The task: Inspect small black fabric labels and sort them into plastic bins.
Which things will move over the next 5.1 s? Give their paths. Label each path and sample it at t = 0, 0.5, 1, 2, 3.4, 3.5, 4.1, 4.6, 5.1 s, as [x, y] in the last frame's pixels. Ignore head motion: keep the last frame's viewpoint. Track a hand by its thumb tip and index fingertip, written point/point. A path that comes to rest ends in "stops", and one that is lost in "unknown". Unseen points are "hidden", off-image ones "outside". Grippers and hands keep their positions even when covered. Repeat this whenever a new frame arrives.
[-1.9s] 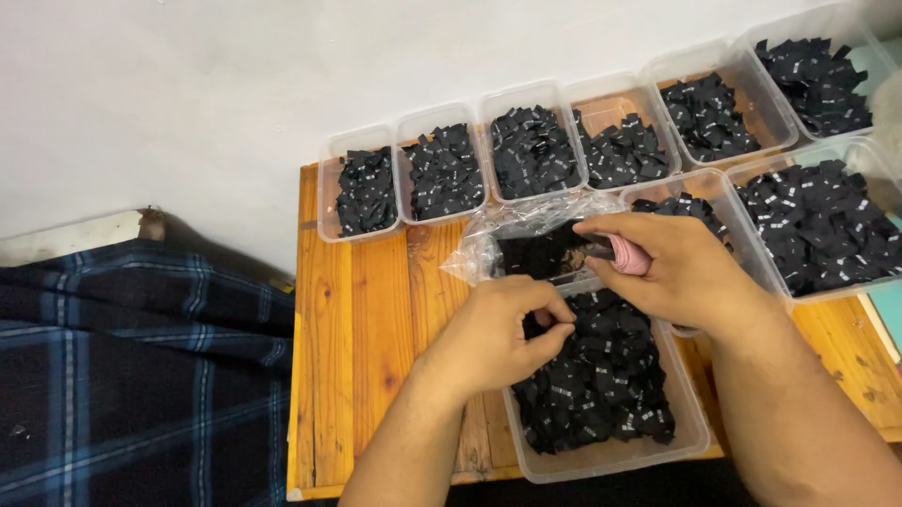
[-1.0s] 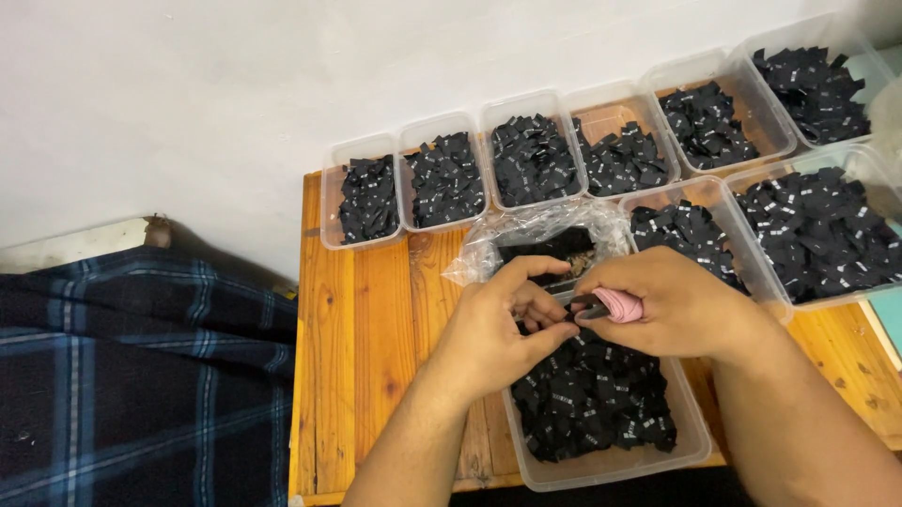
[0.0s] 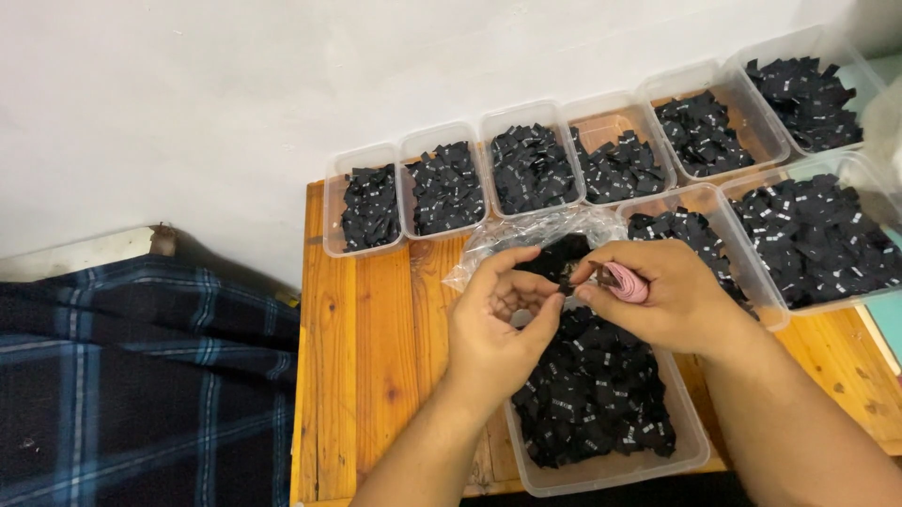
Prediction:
pink-handled thread snips: [620, 280] [621, 283] [617, 282] [584, 287] [584, 286] [584, 285] [585, 287] [592, 272] [592, 276]
small black fabric label: [567, 289] [568, 292] [565, 287] [544, 280] [547, 281] [547, 280] [552, 284] [546, 279] [547, 277]
left hand: [561, 298]/[535, 249] [559, 300]/[541, 252] [565, 299]/[567, 280] [537, 281]/[537, 275] [540, 286]/[543, 282] [540, 285]/[543, 279] [548, 291]/[548, 279] [540, 285]/[543, 275] [541, 280]/[544, 272]
right hand: [577, 289]/[574, 278] [577, 288]/[575, 283] [577, 283]/[574, 282] [574, 284]/[578, 295] [576, 293]/[599, 306] [579, 292]/[595, 304] [577, 296]/[603, 308] [581, 282]/[584, 271] [584, 287]/[555, 262]

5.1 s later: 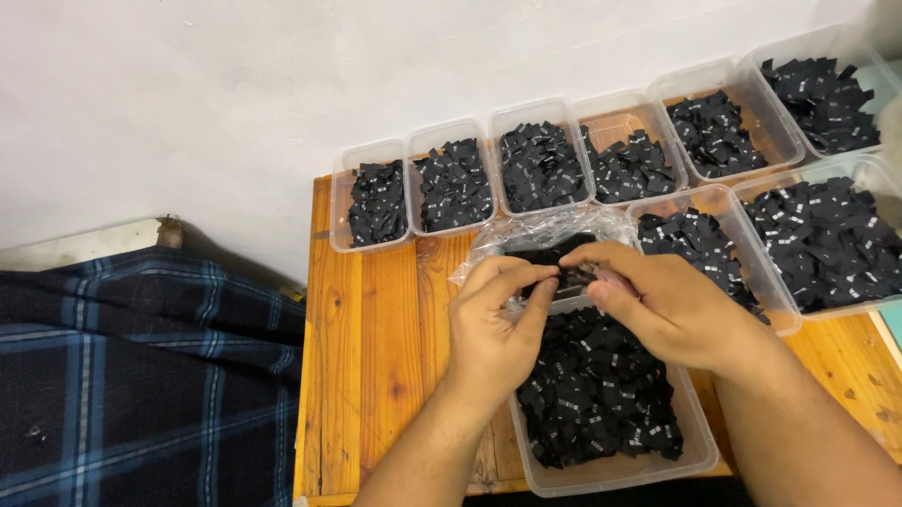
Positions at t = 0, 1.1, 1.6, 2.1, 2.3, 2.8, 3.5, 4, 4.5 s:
pink-handled thread snips: [603, 276] [616, 270] [623, 280] [620, 286] [622, 284] [613, 282] [594, 285] stops
left hand: [552, 279]/[555, 270] [536, 274]/[537, 254] [552, 279]/[549, 272] [566, 289]/[569, 273] [567, 291]/[571, 280] [545, 282]/[546, 275] stops
right hand: [595, 287]/[565, 261] [609, 281]/[599, 276] [582, 291]/[579, 277] [582, 287]/[576, 284] [584, 286]/[578, 283] [593, 286]/[579, 268] [590, 283]/[583, 292] stops

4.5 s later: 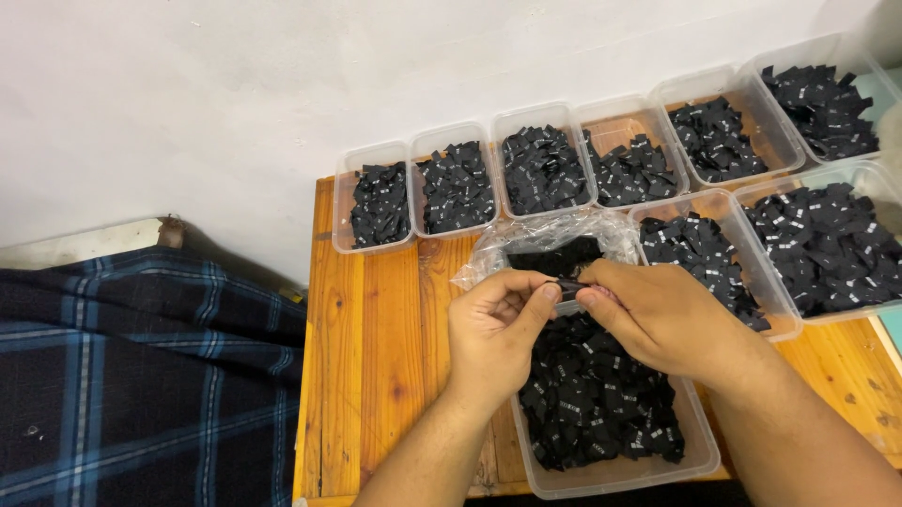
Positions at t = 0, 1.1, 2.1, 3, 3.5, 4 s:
pink-handled thread snips: [593, 289] [606, 280] [615, 276] [613, 260] [606, 261] [605, 259]
small black fabric label: [560, 284] [557, 283] [531, 278] hidden hidden hidden
left hand: [551, 287]/[550, 282] [547, 290]/[559, 274] [513, 273]/[534, 254] [426, 228]/[414, 212] [498, 196]/[497, 169] [500, 195]/[513, 183]
right hand: [586, 284]/[584, 299] [597, 284]/[570, 263] [603, 286]/[615, 285] [590, 272]/[582, 230] [594, 275]/[590, 235] [600, 274]/[590, 235]

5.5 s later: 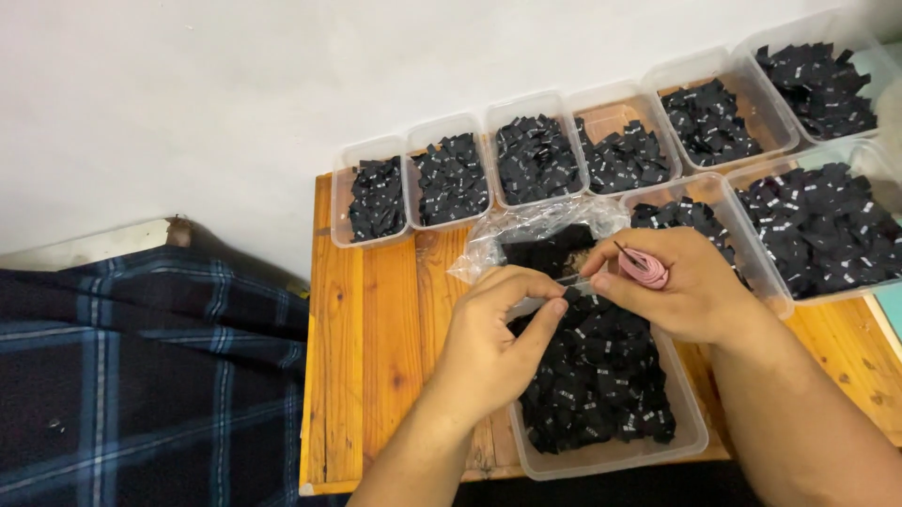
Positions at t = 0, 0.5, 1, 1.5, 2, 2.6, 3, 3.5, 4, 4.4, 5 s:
pink-handled thread snips: [640, 266] [647, 267] [645, 264] [641, 263] [634, 273] [603, 280] [587, 281] stops
small black fabric label: [571, 287] [586, 278] [580, 271] [570, 265] [578, 285] [542, 264] stops
left hand: [561, 301]/[563, 299] [578, 286]/[582, 279] [579, 279]/[573, 266] [563, 267]/[564, 264] [577, 283]/[577, 287] [534, 267]/[538, 263] [530, 266]/[537, 266] [537, 270]/[547, 273] stops
right hand: [595, 279]/[587, 277] [596, 279]/[598, 280] [590, 270]/[591, 263] [590, 270]/[587, 261] [584, 273]/[582, 273] [607, 268]/[578, 286] stops

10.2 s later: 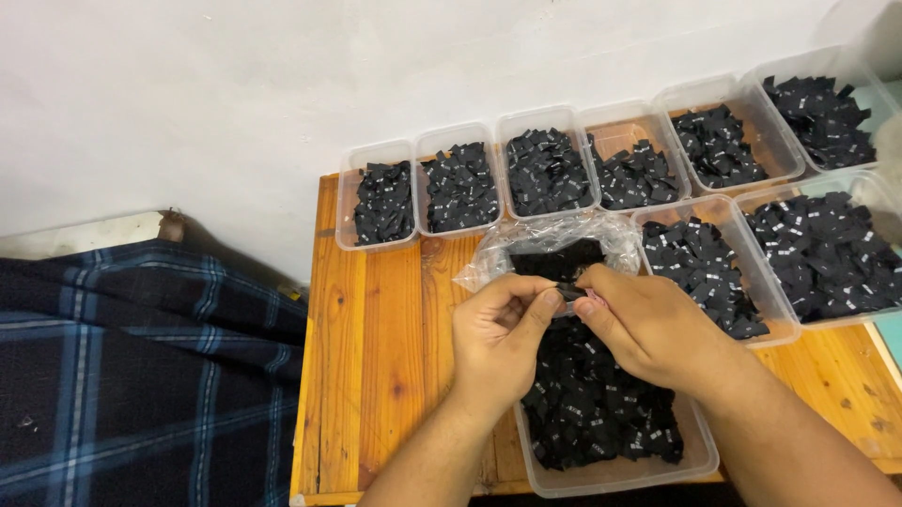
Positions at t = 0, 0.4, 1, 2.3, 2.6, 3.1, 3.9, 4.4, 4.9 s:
pink-handled thread snips: [589, 294] [587, 296] [586, 297] [585, 301] [583, 299] [607, 276] [609, 278] [625, 275] [650, 248]
small black fabric label: [561, 289] [560, 289] [561, 290] [561, 294] [558, 292] [552, 283] [531, 277] [535, 276] [517, 238]
left hand: [557, 288]/[557, 285] [562, 290]/[562, 286] [558, 291]/[558, 290] [557, 298]/[557, 297] [557, 294]/[556, 291] [548, 287]/[548, 279] [511, 273]/[528, 252] [509, 277]/[530, 253] [517, 250]/[506, 205]
right hand: [583, 298]/[582, 303] [579, 301]/[576, 301] [580, 300]/[579, 307] [579, 304]/[581, 312] [575, 301]/[584, 313] [588, 294]/[595, 259] [597, 290]/[580, 251] [593, 287]/[598, 224] [614, 262]/[631, 216]

